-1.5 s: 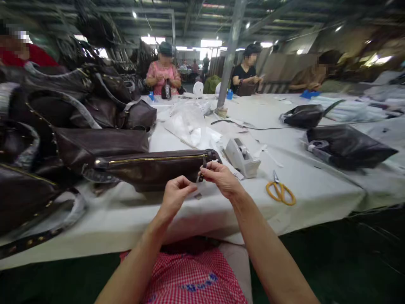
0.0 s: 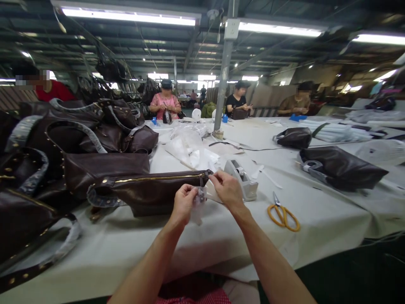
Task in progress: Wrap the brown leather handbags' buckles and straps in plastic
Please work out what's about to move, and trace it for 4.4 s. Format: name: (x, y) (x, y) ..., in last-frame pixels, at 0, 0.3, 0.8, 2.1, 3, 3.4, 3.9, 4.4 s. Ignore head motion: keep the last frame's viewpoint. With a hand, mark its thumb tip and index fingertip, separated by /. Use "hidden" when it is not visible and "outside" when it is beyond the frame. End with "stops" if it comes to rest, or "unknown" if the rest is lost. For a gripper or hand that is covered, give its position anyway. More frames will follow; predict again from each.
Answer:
brown leather handbag: (155, 191) (154, 193) (150, 194) (165, 196) stops
small clear plastic wrap: (199, 203) (195, 197) (192, 185) (195, 175) (195, 173) (197, 174) stops
left hand: (200, 187)/(195, 192) (196, 182)/(191, 188) (193, 175)/(194, 180) (186, 186)/(189, 186) (193, 182)/(198, 176) (194, 180)/(197, 179) (193, 175)/(196, 178) (191, 174)/(198, 178)
right hand: (210, 175)/(210, 179) (204, 174)/(198, 173) (198, 185)/(194, 178) (201, 180)/(201, 182) (201, 178)/(200, 177) (200, 181)/(201, 181) (199, 177)/(199, 177) (202, 177)/(200, 172)

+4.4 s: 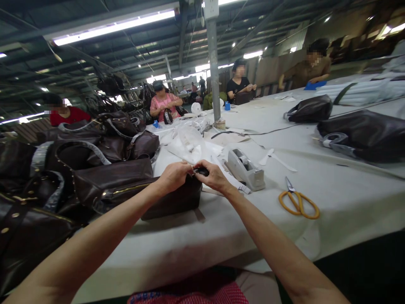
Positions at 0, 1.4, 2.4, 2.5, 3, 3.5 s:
brown leather handbag: (162, 199) (160, 202) (152, 200) (152, 201) (149, 198) (147, 201)
left hand: (184, 173)/(193, 176) (192, 179)/(189, 185) (190, 180)/(189, 185) (190, 182)/(189, 188) (192, 188)/(192, 189) (190, 184)/(191, 189)
right hand: (196, 174)/(194, 169) (191, 178)/(190, 180) (195, 182)/(193, 187) (195, 182)/(195, 188) (196, 182)/(200, 188) (194, 183)/(192, 185)

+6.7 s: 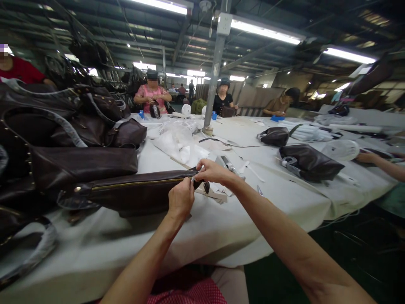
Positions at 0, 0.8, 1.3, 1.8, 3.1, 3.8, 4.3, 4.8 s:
brown leather handbag: (138, 191) (137, 192) (137, 192) (138, 190) (143, 191) (154, 193) (148, 191) (142, 192)
small clear plastic wrap: (192, 179) (191, 175) (189, 177) (190, 176) (181, 176) (184, 170) (182, 179) (188, 183)
left hand: (191, 182)/(191, 187) (191, 182)/(192, 187) (192, 179)/(188, 182) (189, 178)/(187, 179) (189, 175)/(188, 177) (189, 171)/(189, 171) (191, 176)/(191, 180) (191, 177)/(193, 183)
right hand: (196, 180)/(196, 171) (196, 183)/(196, 174) (195, 177)/(194, 178) (194, 179)/(196, 177) (191, 172)/(191, 175) (193, 173)/(191, 174) (189, 175)/(192, 176) (193, 177)/(191, 178)

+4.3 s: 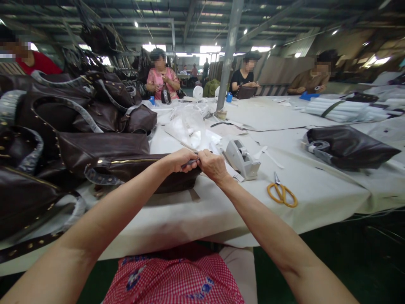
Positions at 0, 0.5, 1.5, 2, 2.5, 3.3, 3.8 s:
brown leather handbag: (157, 173) (151, 174) (163, 176) (156, 173) (144, 176) (147, 179) (155, 181)
small clear plastic wrap: (189, 163) (195, 166) (194, 172) stops
left hand: (198, 160)/(198, 163) (198, 161)/(200, 166) (97, 192)/(105, 192) (94, 170)/(98, 169) (111, 185)/(116, 183) (187, 192)/(188, 187) (183, 207)/(187, 202)
right hand: (197, 159)/(200, 160) (201, 161)/(199, 162) (211, 174)/(210, 177) (226, 156)/(213, 164) (207, 144)/(205, 137) (210, 177)/(207, 171) (193, 178)/(192, 178)

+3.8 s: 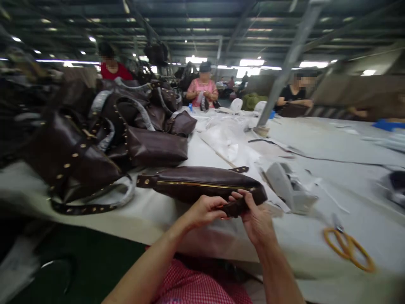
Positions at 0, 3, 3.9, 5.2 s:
small translucent plastic pouch: hidden (245, 139) (192, 243) (208, 236)
left hand: (225, 219)/(230, 215) (254, 132)/(245, 132) (183, 230)/(189, 221) (198, 220)/(201, 224)

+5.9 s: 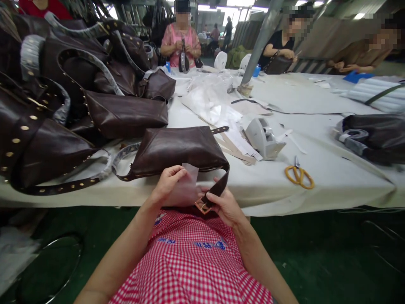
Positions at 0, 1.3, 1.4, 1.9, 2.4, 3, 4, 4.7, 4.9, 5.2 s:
small translucent plastic pouch: (184, 187) (205, 205) (202, 204) (200, 200) (201, 207) (206, 209) (201, 209) (197, 208) stops
left hand: (188, 173)/(188, 179) (204, 204)/(204, 208) (201, 204)/(199, 208) (199, 209)/(193, 209) (200, 207)/(199, 210) (206, 209)/(203, 211) (206, 205)/(208, 207) (206, 201)/(207, 205) (206, 197)/(206, 203) (208, 200)/(211, 198)
right hand: (208, 193)/(213, 179) (210, 190)/(207, 189) (211, 190)/(209, 188) (214, 193)/(213, 190) (219, 199)/(217, 194) (220, 197)/(218, 192) (215, 195)/(215, 190) (217, 189)/(215, 196) (216, 190)/(212, 189) (218, 188)/(213, 185)

